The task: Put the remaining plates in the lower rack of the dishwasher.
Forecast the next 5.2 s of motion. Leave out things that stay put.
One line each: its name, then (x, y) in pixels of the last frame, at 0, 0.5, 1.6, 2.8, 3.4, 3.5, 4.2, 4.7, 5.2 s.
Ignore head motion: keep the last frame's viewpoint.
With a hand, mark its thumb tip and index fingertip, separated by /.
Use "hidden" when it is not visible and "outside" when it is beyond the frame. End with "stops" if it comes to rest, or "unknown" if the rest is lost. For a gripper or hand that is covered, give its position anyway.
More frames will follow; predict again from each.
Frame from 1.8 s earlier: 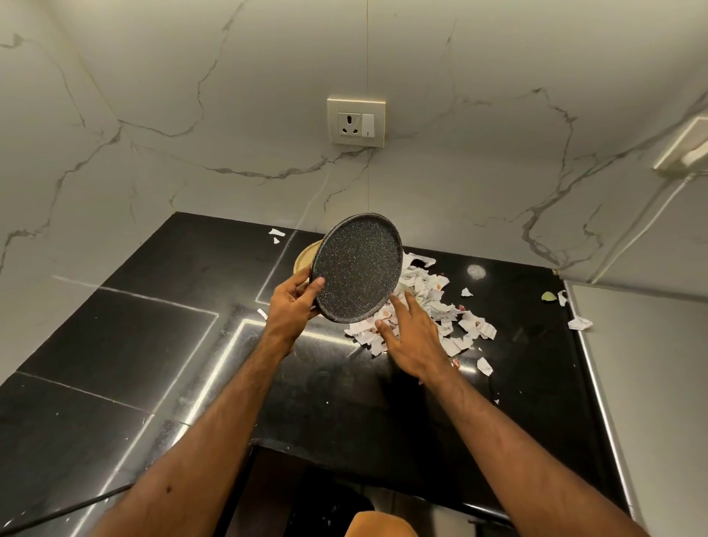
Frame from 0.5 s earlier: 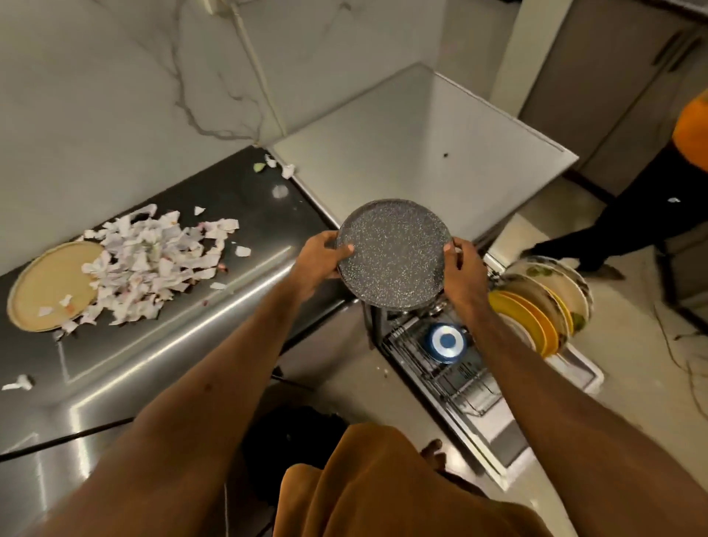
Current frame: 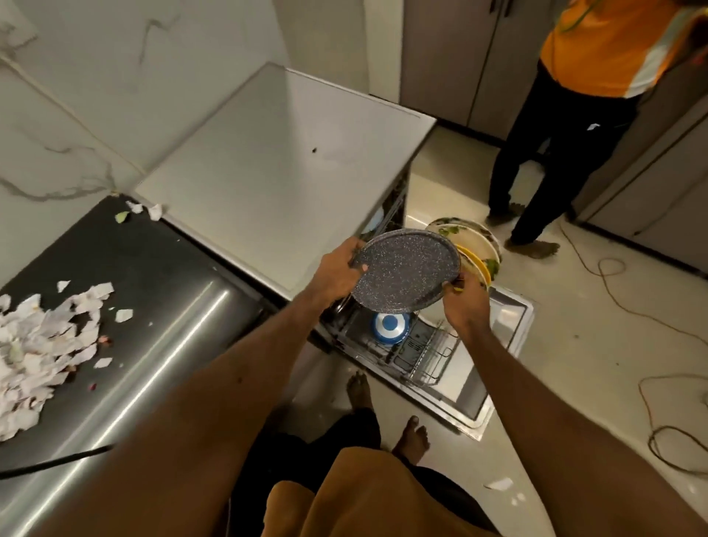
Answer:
dark gray speckled plate: (404, 271) (433, 274) (436, 303) (430, 284) hidden hidden hidden hidden hidden
left hand: (367, 267)/(368, 251) (394, 265)/(407, 261) (405, 302)/(413, 292) (416, 254)/(421, 223) (225, 285)/(214, 256) (184, 306)/(171, 279) outside outside outside
right hand: (447, 282)/(450, 269) (465, 282)/(464, 280) (455, 316)/(456, 310) (408, 246)/(414, 213) (214, 273)/(198, 250) (178, 300)/(157, 276) (100, 394)/(51, 367) (80, 393)/(38, 367) (93, 395)/(41, 377)

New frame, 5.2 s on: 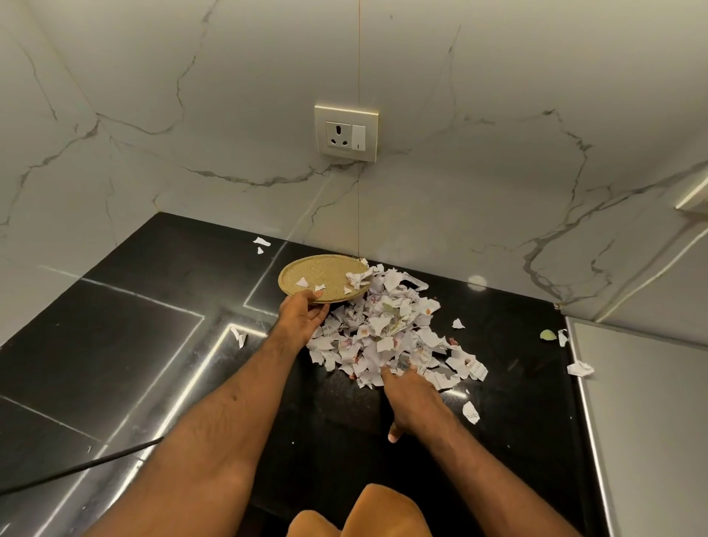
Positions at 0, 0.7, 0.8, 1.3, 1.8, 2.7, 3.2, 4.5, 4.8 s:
tan speckled plate: (323, 278) (363, 279) (363, 282) (384, 282) (355, 275) (400, 333) (507, 418) outside outside
left hand: (319, 301)/(313, 294) (334, 313)/(338, 301) (338, 312)/(343, 305) (353, 268)/(373, 286) (328, 249)/(342, 267) (372, 300)/(372, 307) (497, 395)/(492, 377) outside outside
right hand: (394, 438)/(386, 367) (407, 306)/(404, 300) (411, 312)/(407, 303) (359, 287)/(368, 258) (392, 310)/(403, 291) (462, 318)/(449, 329) (612, 445)/(586, 455) outside outside

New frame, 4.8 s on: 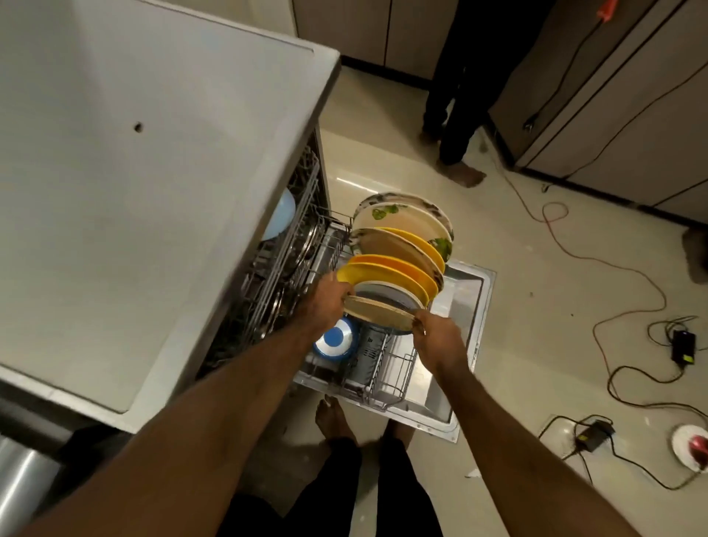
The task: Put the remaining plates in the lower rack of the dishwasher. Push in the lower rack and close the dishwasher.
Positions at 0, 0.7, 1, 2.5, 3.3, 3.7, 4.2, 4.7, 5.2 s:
tan speckled plate: (379, 313) (379, 324) (382, 325) (373, 317) (264, 282) stops
lower dishwasher wire rack: (360, 321) (360, 321) (360, 321) (360, 321) (338, 302) (340, 305) (318, 296) (284, 278) (260, 273)
left hand: (338, 294)/(352, 291) (352, 323)/(350, 303) (358, 331)/(358, 310) (430, 365)/(396, 354) (456, 365)/(415, 362) (459, 365)/(417, 367) (429, 350)/(388, 354) (366, 332)/(324, 330) (320, 319)/(280, 313)
right hand: (415, 321)/(409, 317) (409, 326)/(401, 318) (405, 329)/(400, 320) (440, 327)/(413, 307) (462, 314)/(436, 292) (465, 300)/(438, 281) (438, 283)/(409, 267) (381, 262)/(351, 249) (340, 248)/(307, 236)

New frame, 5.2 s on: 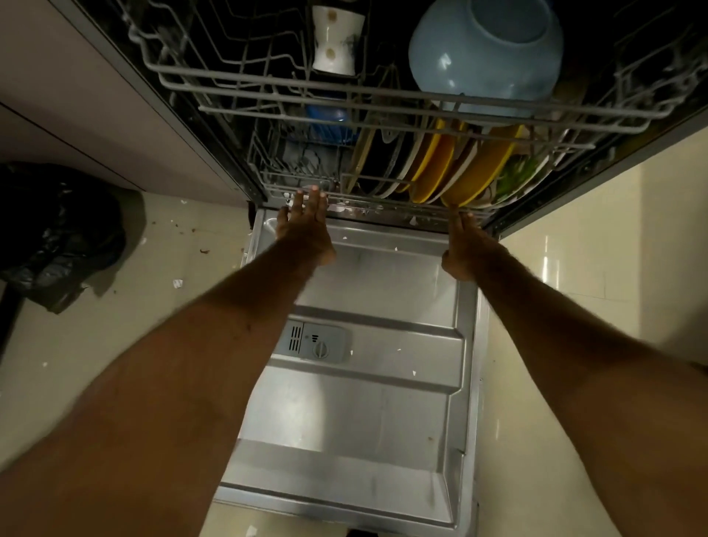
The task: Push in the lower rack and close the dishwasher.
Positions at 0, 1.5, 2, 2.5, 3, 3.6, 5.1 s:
silver dishwasher door: (360, 360) (369, 325) (370, 331) (371, 347) (397, 217) (404, 164) (414, 95)
left hand: (325, 254)/(320, 190) (286, 507)/(310, 461) outside/(305, 473) outside/(282, 490) unknown
right hand: (447, 260)/(454, 200) (335, 528)/(338, 473) outside/(335, 485) outside unknown

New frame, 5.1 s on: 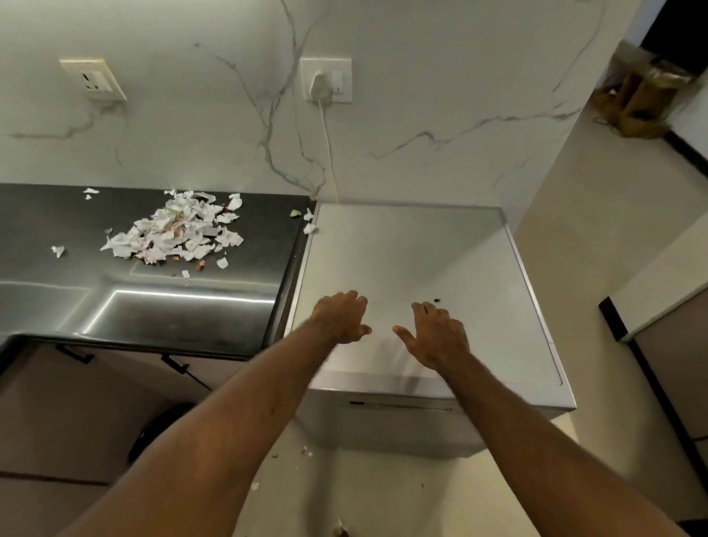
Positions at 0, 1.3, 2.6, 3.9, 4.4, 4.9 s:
left hand: (371, 330)/(361, 302) (355, 145)/(343, 109) (309, 353)/(316, 320) (305, 401)/(314, 357) (324, 470)/(316, 421) (332, 456)/(321, 409)
right hand: (398, 329)/(417, 309) (376, 187)/(381, 162) (369, 346)/(370, 334) (376, 379)/(368, 349) (376, 383)/(367, 355) (375, 383)/(366, 355)

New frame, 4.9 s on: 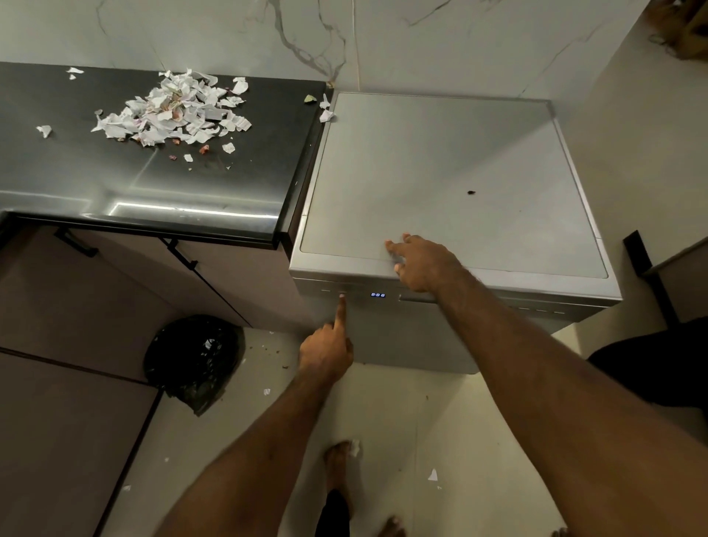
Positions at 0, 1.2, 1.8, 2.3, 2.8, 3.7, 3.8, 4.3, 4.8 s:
left hand: (348, 341)/(338, 294) (338, 338)/(334, 288) (417, 285)/(422, 246) (424, 281)/(453, 241) (420, 282)/(449, 242) (428, 291)/(447, 246) stops
right hand: (398, 266)/(388, 240) (399, 266)/(388, 239) (422, 262)/(414, 239) (528, 333)/(540, 324) (523, 333)/(553, 316) (454, 272)/(470, 253) (450, 273)/(467, 258) stops

